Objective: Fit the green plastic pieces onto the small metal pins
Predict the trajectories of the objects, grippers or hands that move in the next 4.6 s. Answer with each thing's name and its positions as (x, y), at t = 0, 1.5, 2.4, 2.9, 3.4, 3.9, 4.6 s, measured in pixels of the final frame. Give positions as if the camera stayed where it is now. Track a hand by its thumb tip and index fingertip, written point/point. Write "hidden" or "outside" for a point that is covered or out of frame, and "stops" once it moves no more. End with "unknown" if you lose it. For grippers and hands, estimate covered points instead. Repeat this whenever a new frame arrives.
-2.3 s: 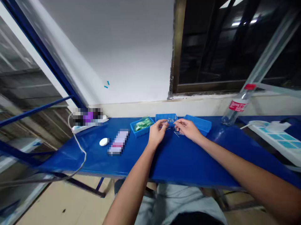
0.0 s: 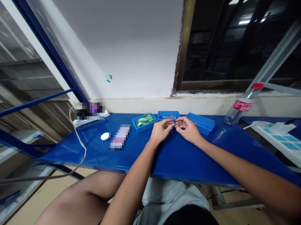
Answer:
left hand: (173, 126)/(175, 122) (174, 128)/(176, 125) (175, 126)/(173, 118) (168, 120)/(169, 120) (168, 121)/(169, 121) (168, 122)/(169, 122) (174, 125)/(174, 121)
right hand: (175, 126)/(176, 122) (176, 126)/(176, 124) (179, 124)/(178, 118) (185, 123)/(182, 121) (179, 132)/(173, 132) (174, 127)/(171, 128) (179, 124)/(180, 123)

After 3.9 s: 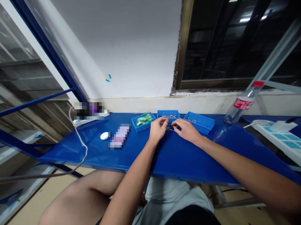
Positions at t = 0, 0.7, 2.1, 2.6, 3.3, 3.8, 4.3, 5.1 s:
small metal pin: (171, 127) (175, 123) (173, 124) (175, 123) (174, 125) (174, 125) (180, 116) hidden
left hand: (168, 121)/(169, 121) (174, 124)/(174, 120) (172, 126)/(174, 123) (173, 123)/(175, 121) (175, 123)/(176, 123) (174, 122)/(176, 122) (170, 124)/(172, 124) (168, 129)/(171, 126)
right hand: (175, 127)/(171, 127) (179, 124)/(180, 122) (175, 126)/(174, 125) (177, 124)/(176, 127) (175, 126)/(174, 130) (175, 126)/(174, 128) (182, 118)/(179, 121) (173, 130)/(171, 129)

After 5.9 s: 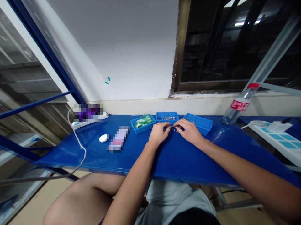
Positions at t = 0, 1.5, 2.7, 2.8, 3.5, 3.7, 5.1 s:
small metal pin: (173, 127) (172, 127) (176, 123) (183, 116) hidden hidden hidden
left hand: (170, 127)/(172, 124) (173, 127)/(173, 119) (173, 128)/(174, 123) (174, 131)/(176, 127) (172, 134)/(176, 132) (171, 133)/(174, 134) (168, 131)/(170, 128)
right hand: (177, 127)/(173, 128) (174, 128)/(173, 127) (177, 122)/(176, 123) (180, 119)/(179, 120) (175, 125)/(175, 127) (174, 131)/(171, 130) (176, 131)/(172, 131)

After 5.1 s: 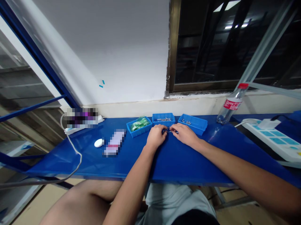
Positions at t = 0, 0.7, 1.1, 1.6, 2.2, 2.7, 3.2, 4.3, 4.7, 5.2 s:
small metal pin: (170, 131) (170, 131) (171, 127) (169, 128) (169, 129) (171, 123) hidden hidden hidden hidden
left hand: (165, 132)/(168, 129) (166, 131)/(168, 129) (170, 130)/(173, 126) (168, 132)/(168, 118) (167, 130)/(169, 122) (161, 126)/(163, 119) (161, 125)/(163, 119) (169, 130)/(172, 128) (171, 129)/(172, 129) (168, 130)/(171, 127)
right hand: (173, 132)/(170, 132) (174, 132)/(170, 132) (174, 129)/(172, 128) (171, 129)/(169, 125) (170, 131)/(169, 132) (171, 120)/(171, 127) (167, 136)/(161, 136) (171, 129)/(170, 126) stops

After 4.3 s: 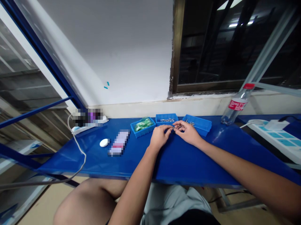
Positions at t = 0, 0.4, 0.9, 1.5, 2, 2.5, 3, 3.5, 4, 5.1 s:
left hand: (172, 130)/(175, 128) (174, 129)/(175, 129) (171, 130)/(174, 127) (171, 131)/(174, 128) (171, 129)/(172, 124) (169, 127)/(171, 125) (164, 123)/(166, 121) (169, 128)/(171, 124) (170, 128)/(173, 126) (172, 131)/(172, 122)
right hand: (174, 129)/(173, 126) (175, 130)/(172, 129) (174, 131)/(173, 128) (174, 129)/(174, 128) (174, 129)/(175, 125) (183, 122)/(180, 120) (177, 133)/(172, 133) (174, 127)/(174, 122) (175, 128)/(173, 128) (173, 129)/(173, 130)

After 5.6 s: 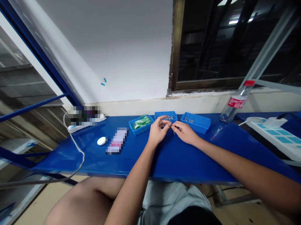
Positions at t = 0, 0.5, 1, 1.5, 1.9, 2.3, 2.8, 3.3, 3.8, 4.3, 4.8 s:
small metal pin: hidden hidden hidden (168, 126) (172, 124) (172, 127) (170, 127) (174, 122) hidden hidden hidden
left hand: (171, 124)/(168, 117) (162, 119)/(162, 116) (163, 119)/(163, 116) (166, 124)/(169, 121) (171, 129)/(173, 124) (173, 127)/(173, 125) (169, 128)/(170, 123) (168, 126)/(169, 122) (166, 123)/(168, 120) (166, 123)/(169, 120) (172, 127)/(174, 126)
right hand: (172, 127)/(173, 132) (166, 133)/(163, 133) (169, 135)/(164, 137) (173, 127)/(168, 128) (174, 124)/(174, 122) (173, 128)/(172, 125) (171, 127)/(172, 125) (176, 123)/(174, 119) (178, 124)/(176, 121) (171, 137)/(167, 138) (174, 127)/(173, 127)

